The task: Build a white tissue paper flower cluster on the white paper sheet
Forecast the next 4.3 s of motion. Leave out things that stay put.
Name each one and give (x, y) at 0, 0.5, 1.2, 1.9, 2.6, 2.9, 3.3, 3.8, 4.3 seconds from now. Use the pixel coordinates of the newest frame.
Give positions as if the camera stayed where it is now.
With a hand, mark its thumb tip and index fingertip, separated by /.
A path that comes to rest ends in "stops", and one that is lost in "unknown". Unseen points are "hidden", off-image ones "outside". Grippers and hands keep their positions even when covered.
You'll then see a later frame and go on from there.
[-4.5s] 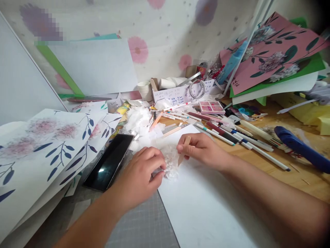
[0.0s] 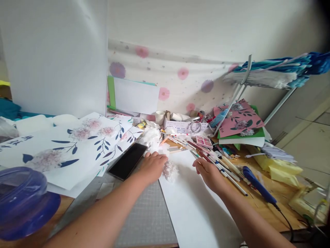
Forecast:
wooden craft stick: (198, 163) hidden hidden hidden hidden hidden hidden (199, 156) (208, 164)
left hand: (160, 165)/(169, 162) (169, 175)/(174, 164) (170, 183)/(173, 162) stops
right hand: (195, 163)/(194, 169) (189, 180)/(182, 173) (185, 170)/(184, 159) (183, 172)/(180, 163) (186, 172)/(184, 163) (181, 171)/(180, 162) (181, 173)/(179, 162) (198, 161)/(201, 164) unknown

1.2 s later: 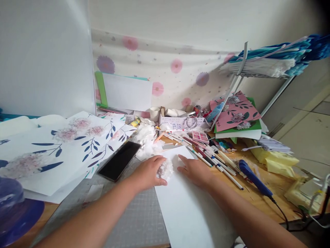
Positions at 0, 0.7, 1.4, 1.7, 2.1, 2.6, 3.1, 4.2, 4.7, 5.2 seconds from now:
wooden craft stick: hidden hidden hidden hidden hidden (194, 152) (202, 159) (228, 183) stops
left hand: (164, 182)/(167, 160) (164, 182)/(167, 160) (163, 181)/(166, 159) (163, 181)/(166, 160) (164, 182)/(165, 159) (163, 182)/(166, 160) (162, 181)/(167, 160) (163, 177)/(169, 164) (161, 184)/(168, 159) (156, 161)/(158, 154)
right hand: (180, 167)/(179, 156) (177, 169)/(175, 160) (181, 170)/(179, 160) (175, 169)/(175, 159) (176, 170)/(174, 160) (193, 157)/(196, 160) unknown

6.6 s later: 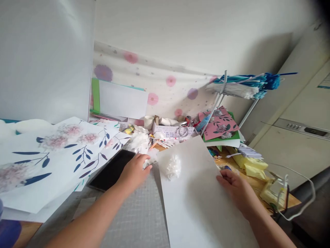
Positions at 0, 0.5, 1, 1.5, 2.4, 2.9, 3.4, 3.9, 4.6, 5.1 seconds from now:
wooden craft stick: (219, 186) (219, 186) (219, 186) (219, 186) (219, 186) (219, 186) (219, 186) (194, 169) (168, 150) (165, 153)
white paper sheet: (199, 196) (188, 185) (183, 191) (183, 194) (173, 202) (186, 208) (191, 223) stops
white tissue flower cluster: (171, 167) (172, 155) (168, 163) (162, 167) (162, 181) (165, 185) (168, 199) stops
left hand: (149, 165)/(151, 160) (158, 160)/(162, 159) (157, 161)/(160, 155) (157, 159)/(157, 150) (165, 167)/(161, 157) (153, 161)/(151, 154) (160, 199)/(168, 191) (162, 202)/(168, 189) (161, 209)/(169, 197) (160, 214)/(167, 201)
right hand: (215, 176)/(216, 181) (215, 176)/(215, 180) (210, 179)/(210, 184) (213, 187)/(211, 191) (200, 192)/(197, 195) (204, 182)/(203, 187) (218, 180)/(212, 181) (219, 188)/(218, 191) (169, 153)/(167, 155) (161, 160)/(162, 162)

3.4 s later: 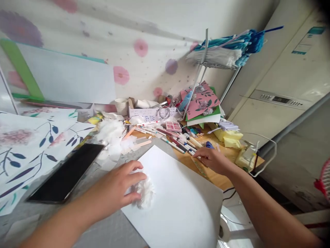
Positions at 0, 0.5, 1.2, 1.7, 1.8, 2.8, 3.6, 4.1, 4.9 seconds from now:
wooden craft stick: (200, 167) (171, 154) (138, 138) (135, 142) (135, 143) (145, 156) (147, 166) (153, 153) (147, 159)
small white tissue square: hidden hidden (127, 145) (127, 145) (127, 145) (137, 170) (138, 177) hidden hidden
left hand: (135, 193)/(144, 182) (137, 197)/(144, 180) (134, 206)/(143, 190) (133, 212)/(142, 195) (132, 211)/(143, 194) (130, 215)/(141, 198) (131, 215)/(143, 195) (133, 208)/(140, 191) (134, 211)/(146, 188)
right hand: (198, 159)/(192, 160) (200, 166)/(198, 168) (144, 141)/(142, 143) (138, 149)/(139, 151) (140, 147)/(142, 150) (144, 155)/(149, 166) (142, 174)/(148, 179) (150, 156)/(154, 161) (145, 159)/(149, 167)

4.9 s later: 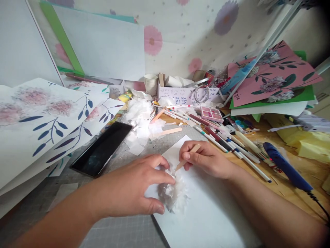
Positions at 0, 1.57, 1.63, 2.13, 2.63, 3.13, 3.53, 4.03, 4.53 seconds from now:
wooden craft stick: (187, 157) hidden hidden (182, 152) (197, 152) (183, 161) (179, 165) (188, 155) (185, 163)
small white tissue square: (156, 129) (156, 129) (154, 131) (170, 156) (181, 167) (176, 174) hidden hidden hidden
left hand: (163, 213)/(178, 187) (165, 217)/(175, 189) (164, 218)/(176, 189) (160, 215)/(175, 192) (159, 213)/(175, 187) (158, 212)/(176, 190) (159, 214)/(174, 189) (160, 214)/(172, 188) (164, 209)/(175, 176)
right hand: (182, 155)/(184, 164) (167, 138)/(159, 138) (165, 137)/(159, 139) (179, 154)/(176, 160) (193, 140)/(185, 158) (176, 157)/(180, 171) (170, 168)/(175, 177) (182, 146)/(185, 162) (177, 161)/(181, 171)

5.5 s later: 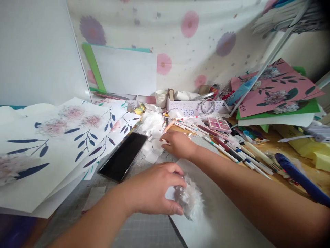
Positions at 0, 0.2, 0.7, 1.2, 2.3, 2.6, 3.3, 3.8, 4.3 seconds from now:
wooden craft stick: hidden hidden (195, 156) (202, 151) (204, 159) (199, 165) (197, 169) (199, 168) (198, 166)
small white tissue square: (157, 145) (158, 145) (182, 162) (188, 154) (194, 172) (192, 177) (191, 182) hidden hidden
left hand: (182, 217)/(188, 194) (183, 218)/(187, 194) (180, 215)/(188, 194) (177, 213)/(188, 191) (179, 214)/(188, 191) (179, 214)/(188, 191) (179, 214)/(188, 192) (182, 212)/(190, 180) (180, 218)/(194, 192)
right hand: (165, 145)/(163, 144) (162, 142)/(163, 144) (188, 157)/(188, 160) (194, 150)/(191, 152) (200, 152)/(200, 164) (191, 160)/(195, 169) (188, 168)/(195, 177) (195, 157)/(198, 171) (193, 160)/(197, 173)

